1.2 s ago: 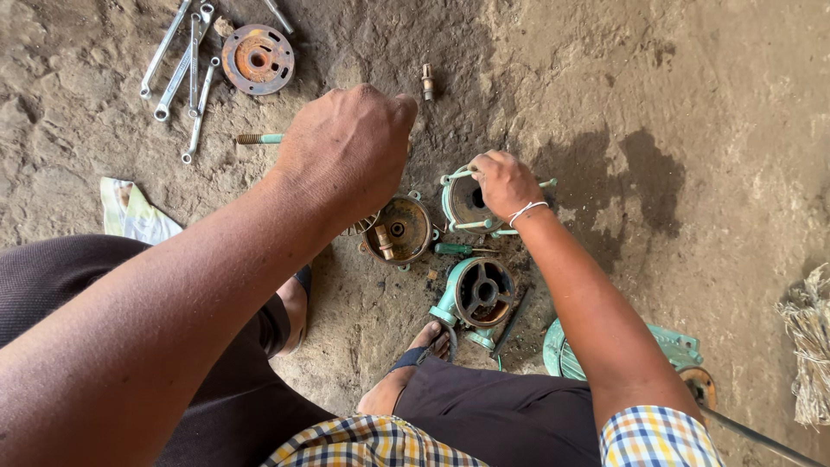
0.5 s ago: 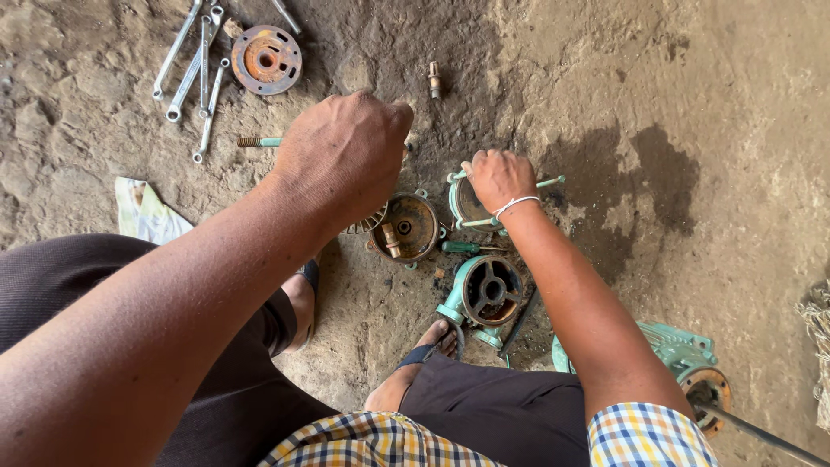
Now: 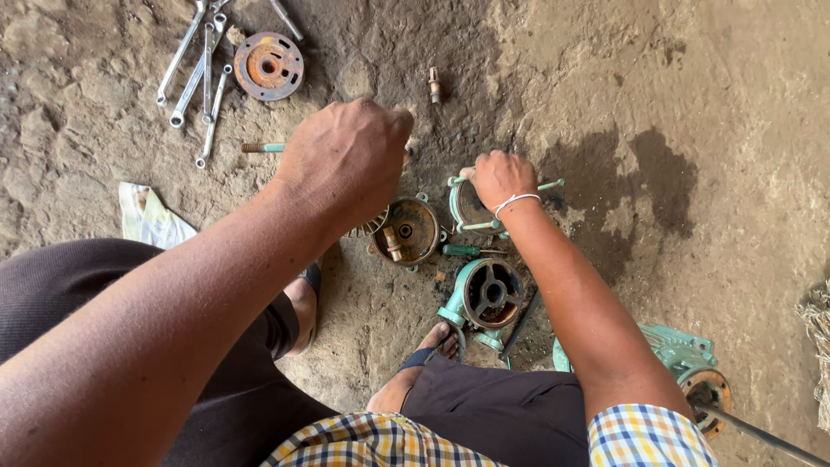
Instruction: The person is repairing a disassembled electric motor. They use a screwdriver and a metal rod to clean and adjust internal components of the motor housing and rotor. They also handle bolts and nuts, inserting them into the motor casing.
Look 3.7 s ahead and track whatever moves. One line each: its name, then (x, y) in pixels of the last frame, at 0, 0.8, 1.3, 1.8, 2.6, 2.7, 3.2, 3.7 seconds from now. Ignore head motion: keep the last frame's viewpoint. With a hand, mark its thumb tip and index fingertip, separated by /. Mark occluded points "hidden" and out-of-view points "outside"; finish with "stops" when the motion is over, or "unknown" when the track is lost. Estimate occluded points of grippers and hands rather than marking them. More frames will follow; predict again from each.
long green-painted bolt: (278, 148) hidden hidden hidden (472, 111) (497, 112) (569, 93) (506, 159)
left hand: (377, 134)/(380, 139) (380, 144)/(385, 127) (392, 150)/(389, 132) (388, 157)/(387, 135) (448, 132)/(472, 67) (466, 121)/(495, 29) (410, 133)/(421, 122) (382, 177)/(396, 159)
right hand: (470, 175)/(491, 173) (470, 178)/(499, 177) (471, 167)/(494, 163) (473, 166)/(500, 175) (474, 153)/(472, 110) (497, 155)/(481, 89) (596, 89)/(591, 91) (524, 151)/(525, 144)

